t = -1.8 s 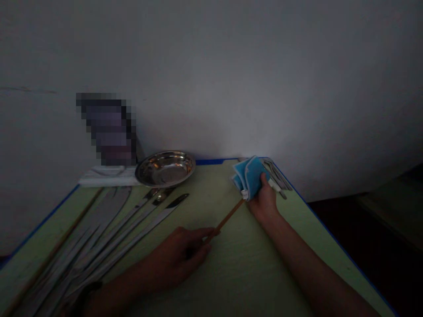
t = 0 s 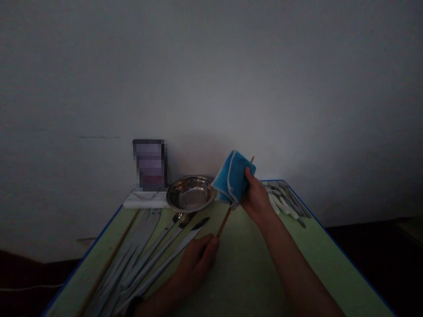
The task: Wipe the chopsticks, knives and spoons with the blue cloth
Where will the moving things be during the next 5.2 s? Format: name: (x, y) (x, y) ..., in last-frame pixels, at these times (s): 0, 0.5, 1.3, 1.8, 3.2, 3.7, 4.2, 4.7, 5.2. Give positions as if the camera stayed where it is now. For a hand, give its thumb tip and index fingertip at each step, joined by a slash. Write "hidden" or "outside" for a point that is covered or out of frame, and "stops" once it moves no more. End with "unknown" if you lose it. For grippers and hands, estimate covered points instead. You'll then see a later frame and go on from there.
blue cloth with white trim: (233, 177) (224, 185) (267, 187) (243, 186) (261, 195) (265, 196) (268, 194) (277, 190) (277, 190)
wooden chopstick: (231, 209) (226, 210) (241, 213) (234, 215) (239, 218) (240, 217) (243, 217) (246, 219) (246, 220)
left hand: (221, 238)/(214, 262) (223, 240)/(215, 265) (228, 247)/(221, 270) (228, 249)/(220, 272) (228, 247)/(221, 273) (228, 247)/(220, 273) (230, 251)/(222, 274) (223, 262)/(221, 278) (223, 260)/(221, 279)
right hand: (246, 169)/(236, 169) (237, 172)/(231, 177) (272, 166)/(265, 187) (258, 169)/(246, 170) (271, 171)/(257, 188) (274, 174)/(259, 188) (275, 170)/(262, 188) (283, 168)/(272, 185) (285, 168)/(272, 185)

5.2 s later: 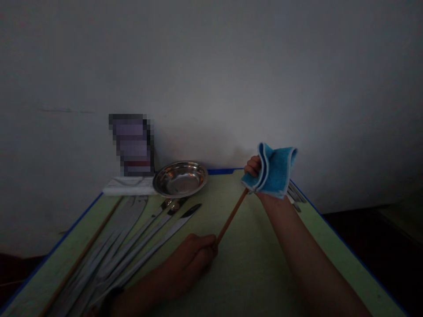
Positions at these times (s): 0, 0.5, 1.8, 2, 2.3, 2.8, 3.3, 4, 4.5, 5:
blue cloth with white trim: (274, 171) (270, 171) (220, 176) (213, 176) (218, 184) (227, 203) (227, 205) (230, 202) (227, 207) (226, 207)
wooden chopstick: (239, 203) (239, 204) (227, 202) (218, 206) (220, 213) (226, 225) (226, 229) (227, 226) (228, 232) (227, 230)
left hand: (213, 247)/(210, 267) (216, 248)/(215, 265) (220, 230)/(214, 253) (217, 226)/(213, 249) (218, 230)/(213, 252) (222, 245)/(215, 262) (223, 245)/(216, 259) (221, 247)/(218, 252) (222, 258)/(239, 245) (223, 256)/(234, 230)

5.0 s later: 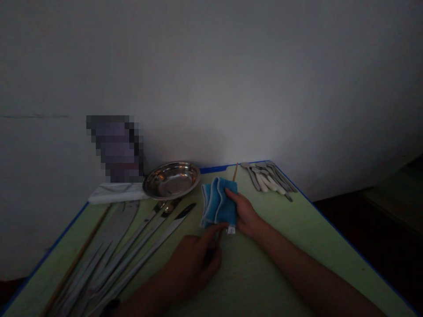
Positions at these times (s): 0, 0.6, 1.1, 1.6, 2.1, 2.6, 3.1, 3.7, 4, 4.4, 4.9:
left hand: (218, 252)/(229, 225) (219, 251)/(227, 219) (218, 251)/(228, 220) (216, 249)/(224, 216) (217, 249)/(224, 219) (217, 249)/(223, 215) (218, 249)/(224, 215) (217, 250)/(224, 217) (217, 249)/(223, 217) (217, 246)/(223, 222) (216, 248)/(223, 225)
right hand: (224, 190)/(219, 189) (224, 189)/(218, 190) (225, 189)/(218, 189) (228, 187)/(223, 187) (232, 186)/(222, 186) (234, 187)/(228, 189) (234, 188)/(227, 189) (233, 188)/(227, 189) (234, 187)/(229, 190) (223, 197)/(218, 194) (221, 197)/(217, 196)

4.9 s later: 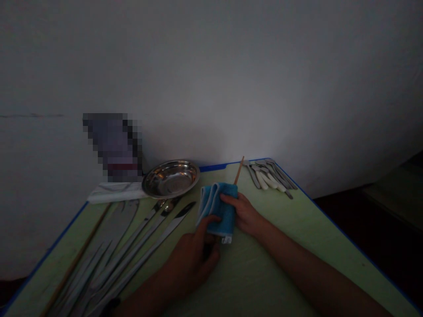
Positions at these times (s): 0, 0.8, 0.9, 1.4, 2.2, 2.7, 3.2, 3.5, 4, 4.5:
blue cloth with white trim: (218, 208) (223, 197) (221, 201) (217, 205) (209, 202) (216, 199) (215, 199) (214, 202) stops
left hand: (216, 247)/(222, 224) (215, 243)/(221, 216) (216, 242)/(220, 214) (216, 242)/(220, 212) (215, 235)/(216, 207) (217, 257)/(232, 238) (216, 251)/(228, 221) (216, 250)/(226, 225) (217, 250)/(228, 233) (218, 248)/(226, 216)
right hand: (220, 195)/(216, 195) (240, 178)/(229, 184) (237, 181)/(227, 186) (222, 195)/(218, 192) (224, 188)/(216, 188) (228, 186)/(220, 185) (226, 189)/(221, 185) (225, 189)/(219, 186) (225, 189)/(220, 186) (226, 187)/(217, 186)

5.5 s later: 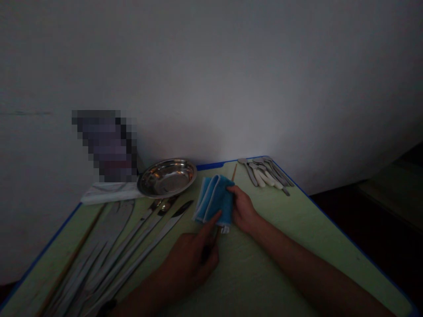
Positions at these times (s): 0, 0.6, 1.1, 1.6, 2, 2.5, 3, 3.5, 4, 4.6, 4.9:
right hand: (227, 188)/(223, 185) (225, 190)/(223, 186) (224, 190)/(222, 185) (223, 190)/(220, 186) (229, 182)/(218, 182) (227, 184)/(220, 185) (220, 187)/(221, 186) (231, 182)/(220, 182) (222, 184)/(217, 188) (219, 192)/(217, 188) (223, 184)/(219, 186)

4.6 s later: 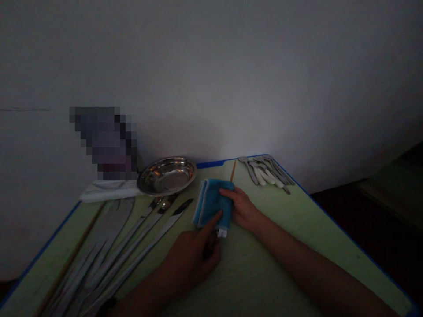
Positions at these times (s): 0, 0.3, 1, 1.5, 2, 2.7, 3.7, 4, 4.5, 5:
blue cloth with white trim: (213, 204) (214, 201) (221, 191) (225, 189) (222, 192) (220, 192) (225, 187) (219, 188) (207, 196) (207, 196)
wooden chopstick: (218, 223) (219, 223) (222, 220) (226, 221) (225, 222) (222, 220) (222, 217) (216, 228) (206, 235) (207, 234)
left hand: (216, 246)/(224, 214) (217, 247)/(224, 213) (212, 257)/(226, 216) (215, 259)/(231, 249) (219, 252)/(229, 249) (215, 248)/(223, 210) (211, 248)/(222, 246) (215, 247)/(225, 247) (215, 247)/(225, 250) (212, 246)/(221, 248)
right hand: (219, 190)/(217, 187) (223, 182)/(219, 184) (236, 174)/(229, 178) (240, 169)/(233, 177) (230, 175)/(227, 177) (230, 176)/(226, 180) (240, 168)/(230, 174) (232, 170)/(227, 182) (218, 174)/(218, 189) (218, 174)/(218, 190)

